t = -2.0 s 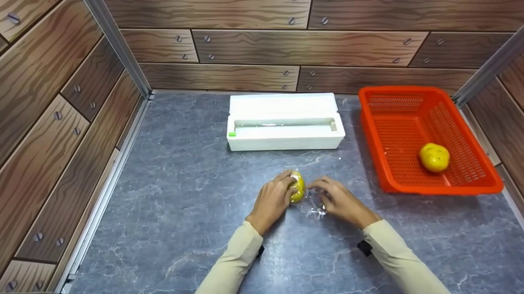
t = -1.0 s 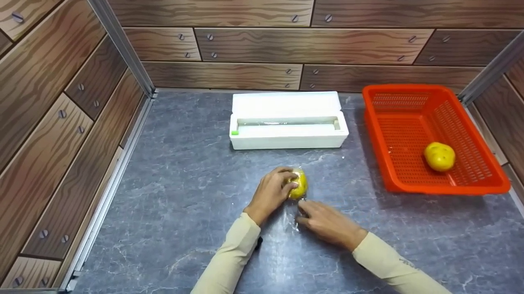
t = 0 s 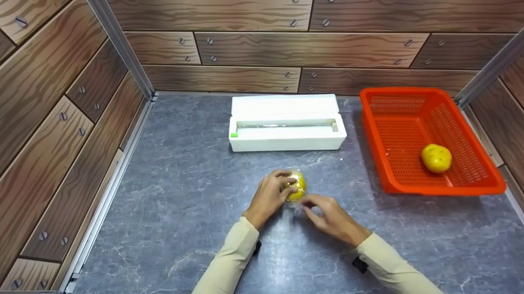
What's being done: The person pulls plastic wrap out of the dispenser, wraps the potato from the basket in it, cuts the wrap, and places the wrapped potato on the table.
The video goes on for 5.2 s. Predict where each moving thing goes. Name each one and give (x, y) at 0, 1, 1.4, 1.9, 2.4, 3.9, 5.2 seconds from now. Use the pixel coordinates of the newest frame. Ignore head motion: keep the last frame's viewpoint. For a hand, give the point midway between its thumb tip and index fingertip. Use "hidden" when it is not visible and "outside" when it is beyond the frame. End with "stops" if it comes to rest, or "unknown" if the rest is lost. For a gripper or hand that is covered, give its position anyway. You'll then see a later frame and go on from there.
yellow potato in plastic wrap: (296, 186) (298, 188) (297, 189) (297, 189) (298, 187) (288, 193) (176, 149)
left hand: (304, 187) (306, 189) (304, 188) (309, 188) (306, 182) (295, 185) (188, 150)
right hand: (305, 209) (307, 190) (306, 186) (309, 182) (309, 177) (308, 185) (336, 188)

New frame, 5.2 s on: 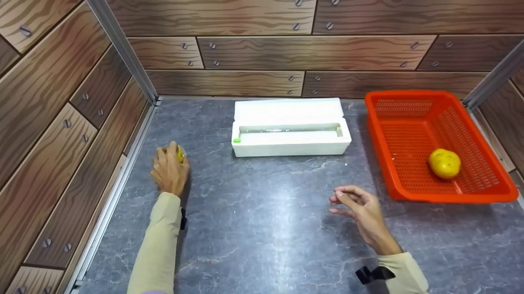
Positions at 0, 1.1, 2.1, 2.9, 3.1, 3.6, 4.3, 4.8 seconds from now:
left hand: (191, 156) (191, 162) (189, 163) (243, 157) (253, 149) (259, 134) stops
right hand: (341, 195) (336, 197) (339, 196) (346, 153) (343, 142) (340, 131) (334, 126) (334, 132)

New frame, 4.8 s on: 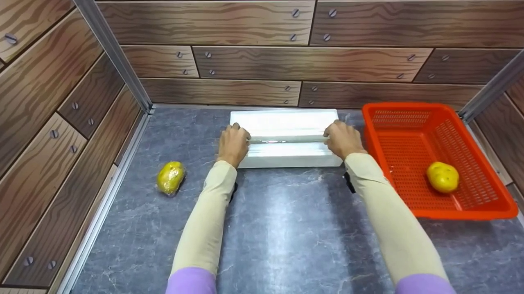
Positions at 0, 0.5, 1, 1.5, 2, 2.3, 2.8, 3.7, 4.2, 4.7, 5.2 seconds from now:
left hand: (256, 144) (255, 144) (255, 144) (263, 150) (261, 152) (270, 151) (268, 151) (250, 148) (249, 146) (250, 142) (248, 137)
right hand: (331, 143) (332, 146) (334, 147) (335, 145) (332, 144) (332, 142) (333, 142) (336, 147) (337, 144) (339, 141) (343, 136)

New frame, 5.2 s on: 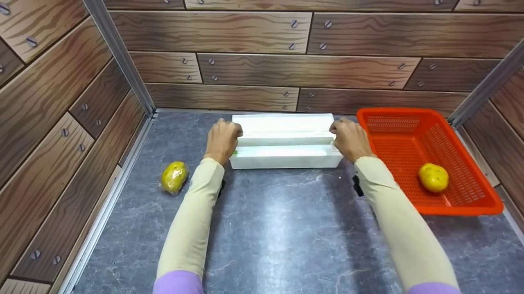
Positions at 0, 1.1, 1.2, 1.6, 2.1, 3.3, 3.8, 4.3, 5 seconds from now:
clear plastic wrap sheet: (287, 136) (288, 129) (287, 129) (289, 124) (290, 122) (292, 116) (292, 114) (293, 111) (295, 110)
left hand: (249, 138) (249, 122) (249, 121) (248, 114) (247, 109) (248, 96) (247, 91) (249, 86) (248, 85)
right hand: (339, 137) (346, 122) (346, 120) (348, 115) (350, 106) (361, 95) (361, 90) (365, 84) (369, 82)

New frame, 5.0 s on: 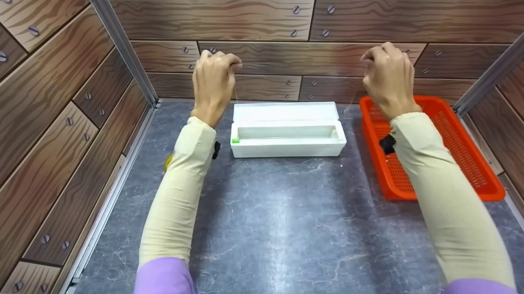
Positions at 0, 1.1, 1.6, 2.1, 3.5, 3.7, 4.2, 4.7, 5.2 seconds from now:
clear plastic wrap sheet: (296, 97) (299, 115) (300, 142) (296, 170) (291, 189) stops
left hand: (250, 72) (247, 102) (248, 152) (252, 202) (253, 236) (252, 236) (258, 237) (256, 235) (253, 234)
right hand: (372, 68) (386, 88) (390, 137) (374, 195) (349, 236) stops

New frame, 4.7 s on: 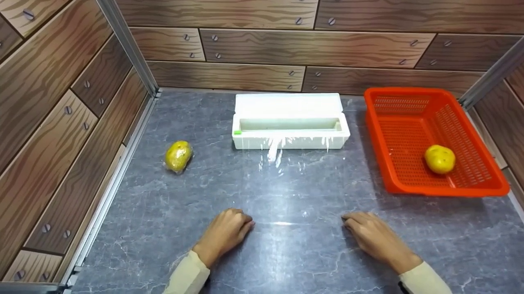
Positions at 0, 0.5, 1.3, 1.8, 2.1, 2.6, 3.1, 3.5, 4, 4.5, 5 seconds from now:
right hand: (351, 228) (349, 229) (350, 229) (354, 230) (356, 231) (357, 220) (399, 162) (427, 132) (437, 136) (439, 155) (439, 163)

